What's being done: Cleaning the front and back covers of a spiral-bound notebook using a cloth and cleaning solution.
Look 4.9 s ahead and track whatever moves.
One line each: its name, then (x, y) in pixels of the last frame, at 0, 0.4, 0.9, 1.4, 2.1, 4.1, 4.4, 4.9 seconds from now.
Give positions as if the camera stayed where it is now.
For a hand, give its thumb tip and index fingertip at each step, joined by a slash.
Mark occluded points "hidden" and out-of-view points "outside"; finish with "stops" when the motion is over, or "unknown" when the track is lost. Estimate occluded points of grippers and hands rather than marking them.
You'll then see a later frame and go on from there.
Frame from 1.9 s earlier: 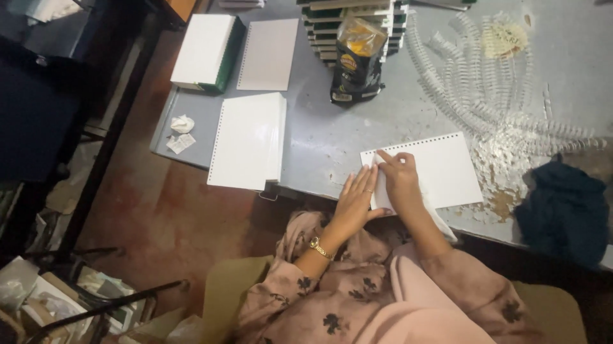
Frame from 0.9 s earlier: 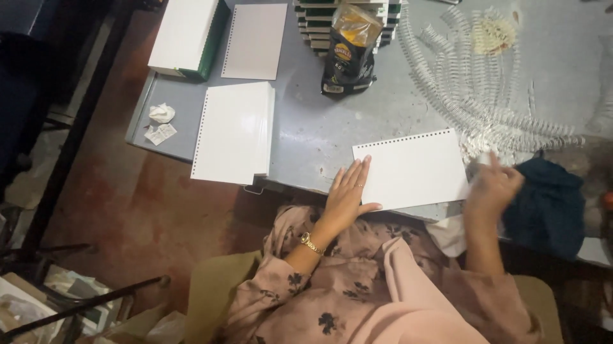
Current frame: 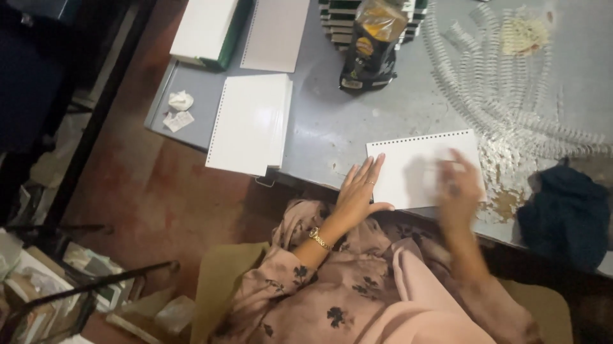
white cloth: (434, 186) (386, 181) (468, 222) (472, 215) (445, 222) (402, 226) (462, 242) (380, 218)
left hand: (396, 211)/(381, 155) (391, 210)/(381, 157) (395, 210)/(384, 154) (395, 210)/(384, 154) (393, 211)/(384, 156) (392, 211)/(383, 156) (382, 212)/(370, 152) (370, 213)/(371, 156)
right hand: (442, 170)/(441, 164) (392, 161)/(385, 157) (428, 160)/(434, 156) (440, 163)/(455, 155) (430, 171)/(430, 165) (412, 231)/(401, 222) (490, 194)/(483, 185) (383, 210)/(373, 203)

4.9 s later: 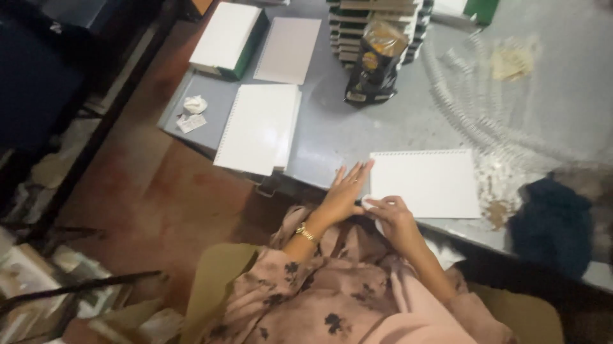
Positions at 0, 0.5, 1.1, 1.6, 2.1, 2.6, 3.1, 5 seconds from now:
white punched notebook cover: (424, 183) (434, 174) (428, 174) (428, 178) (432, 173) (430, 173) (421, 173) (239, 121)
white cloth: (381, 222) (444, 221) (425, 215) (426, 232) (420, 234) (419, 194) (470, 236) hidden
left hand: (372, 215)/(374, 160) (381, 218)/(375, 156) (379, 215)/(372, 158) (380, 221)/(375, 157) (375, 216)/(392, 167) (384, 219)/(395, 173) (377, 187)/(391, 181) (199, 154)/(210, 155)
right hand: (384, 214)/(375, 207) (410, 164)/(412, 158) (387, 172)/(378, 165) (431, 214)/(412, 209) (428, 205)/(421, 198) (427, 196)/(420, 190) (500, 204)/(494, 187) unknown

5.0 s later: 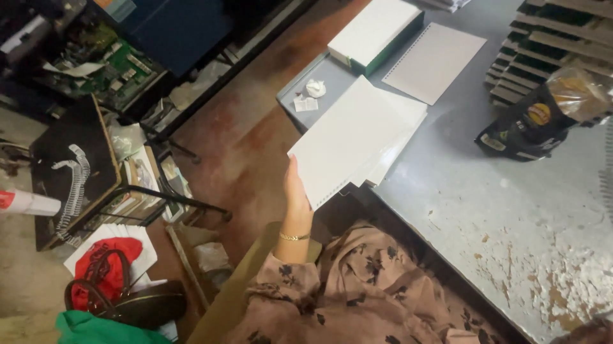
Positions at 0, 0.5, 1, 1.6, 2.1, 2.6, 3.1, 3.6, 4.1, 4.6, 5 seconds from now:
white punched notebook cover: (351, 141) (385, 86) (445, 54) (443, 65) (434, 73) stops
white punched notebook cover: (397, 134) (397, 134) (397, 134) (397, 134) (397, 134) (370, 152) (417, 220) (509, 243) (510, 244) (505, 243) (504, 238)
left hand: (298, 149)/(305, 150) (343, 109)/(340, 102) (409, 60)/(405, 52) (397, 71)/(392, 63) (349, 208)/(356, 148) (329, 173)/(343, 150) (357, 181)/(351, 169) (447, 214)/(447, 198) (451, 214)/(451, 199) (451, 213)/(456, 198) (452, 214)/(459, 198)

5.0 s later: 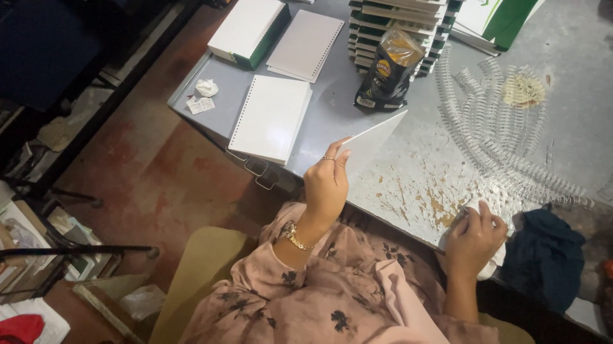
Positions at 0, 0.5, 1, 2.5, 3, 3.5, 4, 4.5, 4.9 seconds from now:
white punched notebook cover: (369, 143) (385, 137) (411, 152) (401, 170) (413, 175) (370, 155) (396, 133) (393, 179) (395, 180)
left hand: (345, 153)/(347, 140) (354, 161)/(358, 145) (379, 173)/(385, 163) (343, 147)/(358, 145) (347, 150)/(361, 148) (338, 154)/(340, 144) (348, 167)/(364, 155) (358, 214)/(382, 214) (320, 181)/(328, 237)
right hand: (469, 218)/(468, 209) (470, 218)/(468, 209) (469, 220)/(468, 212) (471, 218)/(469, 210) (471, 218)/(467, 225) (470, 217)/(469, 210) stops

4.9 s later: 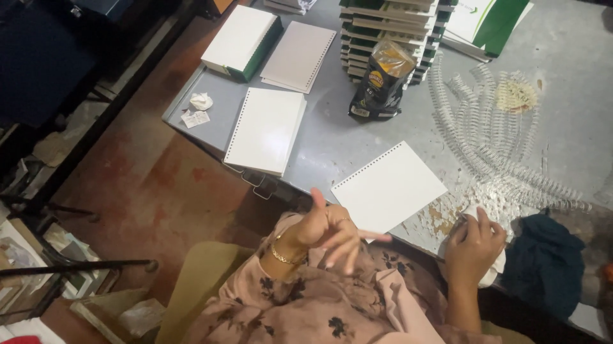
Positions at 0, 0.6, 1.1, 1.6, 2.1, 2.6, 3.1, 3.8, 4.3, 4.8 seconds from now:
white cloth: (495, 266) (494, 264) (494, 265) (492, 264) (494, 263) (489, 266) (471, 229) (349, 176) (343, 119) (335, 126)
dark blue cloth: (544, 264) (544, 264) (544, 264) (544, 264) (544, 264) (544, 264) (544, 264) (544, 264) (544, 264) (525, 258)
left hand: (315, 195)/(325, 252) (317, 200)/(323, 265) (322, 200)/(328, 265) (324, 199)/(330, 261) (322, 199)/(330, 261) (335, 192)/(327, 237) (380, 258)/(377, 251) (325, 191)/(332, 173) (341, 143)/(338, 117) (337, 171)/(345, 173)
right hand: (468, 226)/(466, 217) (469, 226)/(466, 216) (467, 225)/(465, 216) (466, 224)/(466, 215) (467, 226)/(466, 215) (484, 231)/(478, 218) (476, 239)/(496, 223) (445, 268)/(436, 249) (557, 271)/(562, 278) (525, 230)/(537, 219)

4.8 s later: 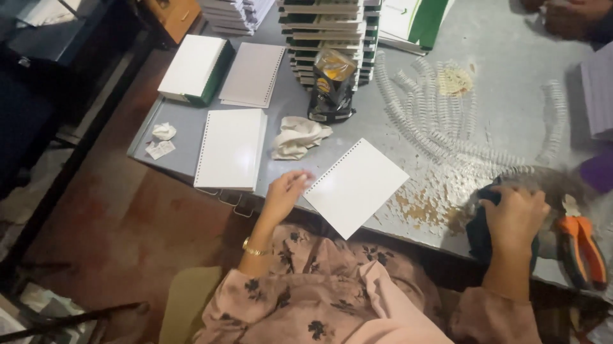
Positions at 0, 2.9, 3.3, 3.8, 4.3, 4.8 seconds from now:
dark blue cloth: (490, 227) hidden (479, 228) (478, 231) (477, 232) (471, 235)
left hand: (303, 177)/(312, 178) (335, 215)/(339, 226) (329, 211)/(330, 231) (345, 232)/(335, 186) stops

